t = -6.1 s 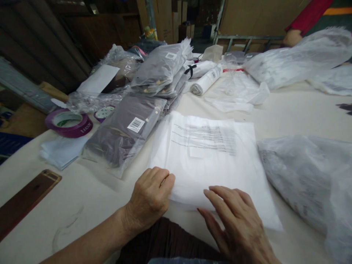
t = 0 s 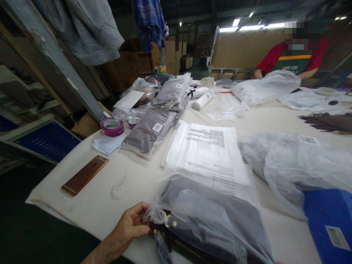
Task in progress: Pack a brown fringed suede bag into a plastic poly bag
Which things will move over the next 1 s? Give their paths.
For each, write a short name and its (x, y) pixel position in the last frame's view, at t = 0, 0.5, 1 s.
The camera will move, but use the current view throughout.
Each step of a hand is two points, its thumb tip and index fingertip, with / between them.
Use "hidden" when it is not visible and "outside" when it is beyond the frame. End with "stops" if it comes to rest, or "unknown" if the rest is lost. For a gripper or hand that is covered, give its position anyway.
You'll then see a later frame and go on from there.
translucent poly bag with printed warning: (206, 216) (202, 210) (201, 209)
brown fringed suede bag with gold zipper: (206, 227) (203, 222) (201, 219)
left hand: (152, 229)/(153, 215) (152, 208)/(148, 198) outside

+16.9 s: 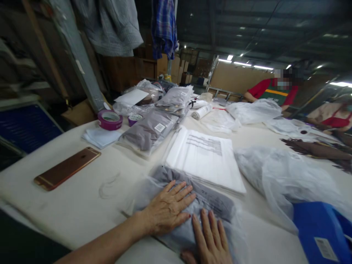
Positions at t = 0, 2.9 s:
translucent poly bag with printed warning: (184, 213) (172, 202)
brown fringed suede bag with gold zipper: (186, 213) (172, 204)
left hand: (187, 216)/(195, 197) (145, 181)/(141, 190)

